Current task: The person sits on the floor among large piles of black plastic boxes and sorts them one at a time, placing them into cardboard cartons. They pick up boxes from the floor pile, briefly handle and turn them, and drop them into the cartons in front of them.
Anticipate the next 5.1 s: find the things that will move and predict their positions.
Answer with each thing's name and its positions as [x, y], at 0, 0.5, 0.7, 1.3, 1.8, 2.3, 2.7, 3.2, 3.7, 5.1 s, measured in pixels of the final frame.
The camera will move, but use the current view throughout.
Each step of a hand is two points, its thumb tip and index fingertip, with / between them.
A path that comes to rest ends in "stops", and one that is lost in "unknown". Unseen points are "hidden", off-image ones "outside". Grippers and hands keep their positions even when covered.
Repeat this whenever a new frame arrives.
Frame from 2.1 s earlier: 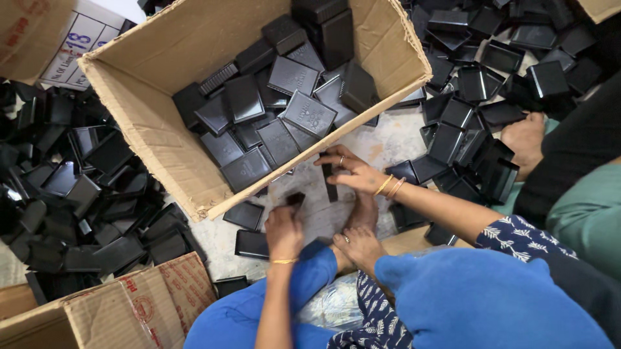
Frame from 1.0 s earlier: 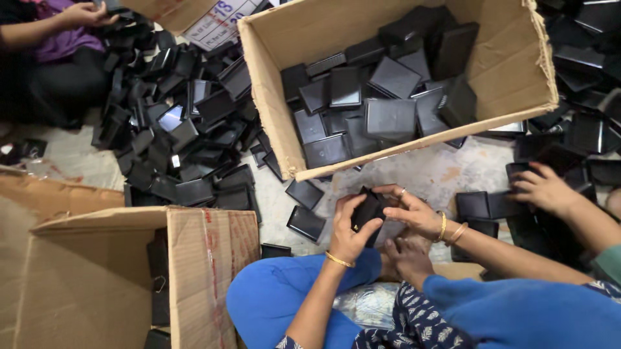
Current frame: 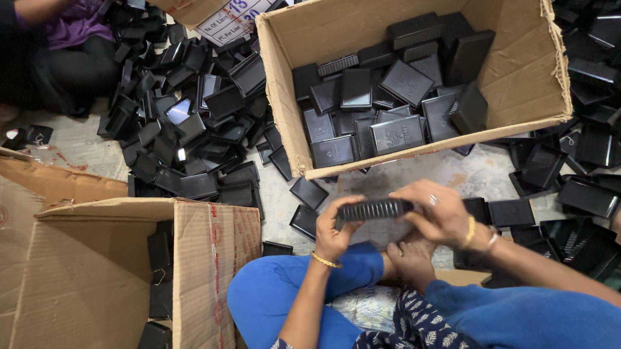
open cardboard carton: [412, 87] [412, 87] [421, 81] [422, 57] stops
black plastic box: [374, 209] [438, 49] stops
black ribbed plastic box: [305, 222] [305, 222] [305, 222] [305, 222] [321, 218] [334, 214] [353, 202] [339, 204] [339, 201] [386, 202]
black plastic box half: hidden hidden hidden hidden hidden hidden [471, 193] [448, 196] [460, 197] [393, 199]
left hand: [362, 219]/[355, 202] [343, 207]/[339, 196] [343, 207]/[339, 199] [334, 204]/[318, 185] [328, 218]/[312, 190] [341, 223]/[330, 194] [341, 206]/[335, 198] [323, 207]/[336, 207] [325, 204]/[336, 207] [395, 231]/[373, 202]
right hand: [409, 216]/[399, 197] [400, 167]/[386, 142] [407, 129]/[393, 117] [420, 108]/[417, 91] [460, 185]/[471, 151] [445, 204]/[451, 184] [465, 203]/[470, 184] [448, 213]/[435, 188] [455, 210]/[452, 188] [401, 193]/[396, 184]

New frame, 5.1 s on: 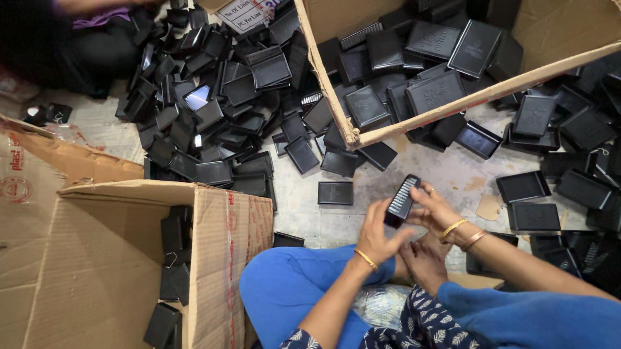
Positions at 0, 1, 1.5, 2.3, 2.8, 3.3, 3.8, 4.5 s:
open cardboard carton: [451, 58] [446, 56] [426, 60] [433, 59] stops
black ribbed plastic box: [403, 201] [401, 36] stops
black ribbed plastic box: [288, 240] [288, 240] [288, 240] [288, 240] [294, 219] [299, 200] [303, 185] [354, 186]
left hand: [408, 231]/[387, 200] [373, 211]/[367, 198] [369, 221]/[365, 207] [342, 212]/[337, 201] [239, 269]/[238, 260] [304, 263]/[290, 250] [297, 169]/[290, 153] [346, 192]/[332, 176]
right hand: [415, 192]/[410, 184] [403, 151]/[399, 126] [381, 97]/[381, 58] [410, 182]/[402, 152] [437, 188]/[436, 164] [427, 185]/[424, 169] [422, 191]/[418, 176] [400, 214]/[377, 186]

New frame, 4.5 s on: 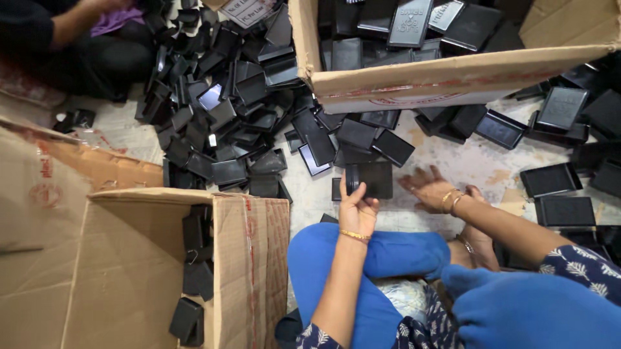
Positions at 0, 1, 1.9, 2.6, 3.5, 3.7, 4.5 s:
black ribbed plastic box: [369, 180] [340, 173] [346, 165] [352, 167] [355, 169] stops
black plastic box tray: hidden hidden [500, 163] [438, 161] stops
black plastic box tray: hidden hidden [518, 208] [521, 196] [476, 156] stops
left hand: [361, 187]/[346, 171] [309, 180]/[317, 171] [334, 181]/[339, 159] [343, 176]/[344, 161] [348, 178]/[348, 161] stops
right hand: [418, 208]/[393, 179] [498, 186]/[511, 161] [478, 178]/[513, 148] [499, 193]/[531, 173] [548, 198]/[572, 175] [548, 207]/[568, 183] [508, 188]/[559, 148]

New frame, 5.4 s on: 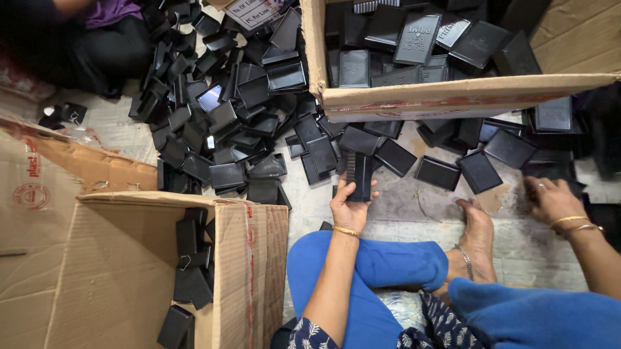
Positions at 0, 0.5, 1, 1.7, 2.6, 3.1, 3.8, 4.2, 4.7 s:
black ribbed plastic box: [359, 177] [360, 177] [412, 200] [419, 201] [424, 207] [429, 212] [499, 89] hidden hidden
black plastic box half: [534, 189] [542, 162] [428, 183] [436, 194] [432, 208] hidden hidden hidden hidden
left hand: [351, 185]/[352, 166] [354, 186]/[353, 168] [414, 213]/[412, 186] [426, 223]/[420, 184] [429, 222]/[419, 183] [441, 239]/[430, 187] [376, 184]/[364, 169] [362, 182]/[344, 172] [361, 191]/[355, 154]
right hand: [523, 206]/[523, 175] [549, 167]/[546, 154] [435, 176]/[433, 162] [448, 177]/[441, 171] [429, 193]/[422, 176] [444, 187]/[439, 178] [522, 123]/[541, 100] [405, 191]/[403, 160] [441, 201]/[434, 177]

